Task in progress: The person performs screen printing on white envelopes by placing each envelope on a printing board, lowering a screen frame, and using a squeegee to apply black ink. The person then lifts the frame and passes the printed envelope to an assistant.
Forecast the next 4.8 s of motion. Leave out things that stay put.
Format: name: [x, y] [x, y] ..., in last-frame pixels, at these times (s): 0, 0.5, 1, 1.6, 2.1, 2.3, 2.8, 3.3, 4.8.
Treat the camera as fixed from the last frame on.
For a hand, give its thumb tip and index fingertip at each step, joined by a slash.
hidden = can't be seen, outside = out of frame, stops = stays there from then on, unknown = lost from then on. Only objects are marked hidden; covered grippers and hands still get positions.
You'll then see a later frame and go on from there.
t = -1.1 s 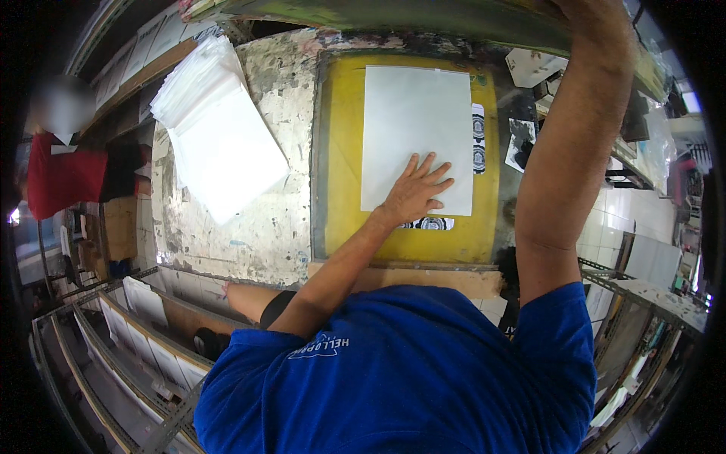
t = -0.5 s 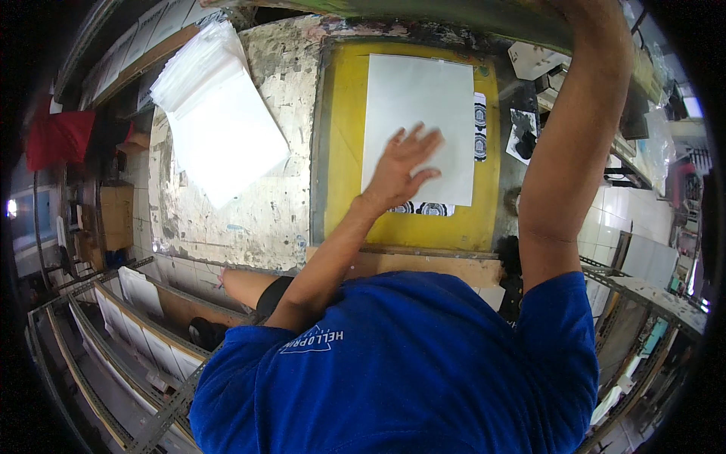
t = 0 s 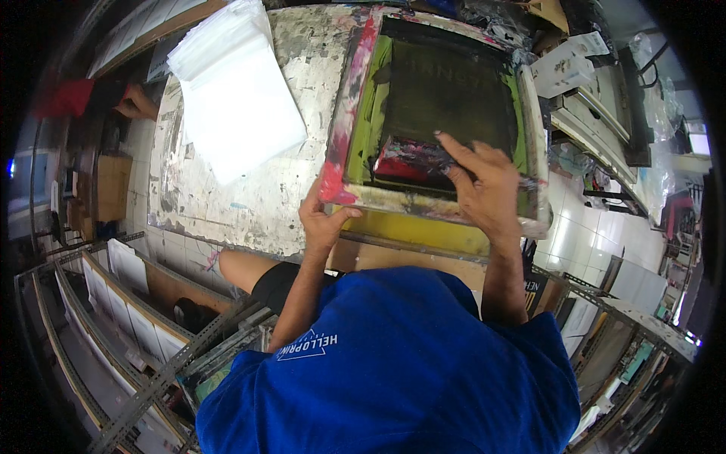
ink-stained screen printing frame: [437, 116] [432, 114] [426, 121] [432, 115] [451, 90] [469, 54] outside outside outside
red and black squeegee: [433, 167] [436, 147] [442, 43] [450, 89] [464, 146] [509, 34] hidden hidden outside
white envelope: [442, 128] [442, 128] [442, 128] [442, 128] [442, 128] [442, 128] [433, 133] [423, 115] [163, 99]
left hand: [360, 208]/[336, 177] [359, 214]/[338, 185] [362, 217]/[339, 187] [359, 217]/[335, 187] [339, 155]/[299, 130] [336, 67]/[312, 49] [397, 63]/[391, 56] [339, 49]/[339, 52] [285, 120]/[278, 118]
right hand: [442, 172]/[441, 138] [432, 157]/[424, 120] [441, 52]/[435, 24] [442, 92]/[429, 69] [463, 178]/[465, 116] [509, 72]/[513, 7] outside outside outside

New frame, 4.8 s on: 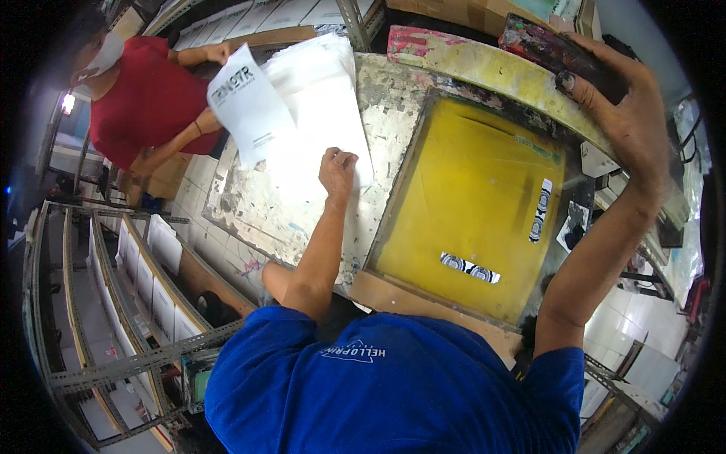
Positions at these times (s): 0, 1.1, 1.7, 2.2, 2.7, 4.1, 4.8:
ink-stained screen printing frame: [508, 75] [511, 78] [527, 90] [553, 105] [545, 106] [492, 182] [483, 187]
red and black squeegee: [561, 57] [560, 62] [596, 87] hidden hidden [479, 247] [508, 113]
white envelope: [318, 138] [333, 140] [445, 174] [487, 191] [490, 198] hidden hidden
left hand: [357, 160]/[352, 156] [378, 171]/[380, 168] [458, 222]/[466, 199] [491, 247]/[504, 225] [491, 259]/[506, 236] [408, 264]/[394, 230] [408, 268]/[393, 235]
right hand: [568, 87]/[566, 41] [565, 90]/[572, 45] [554, 86]/[561, 51] [552, 88]/[567, 57] [553, 81]/[565, 59] [470, 253]/[469, 218] [505, 116]/[501, 89]

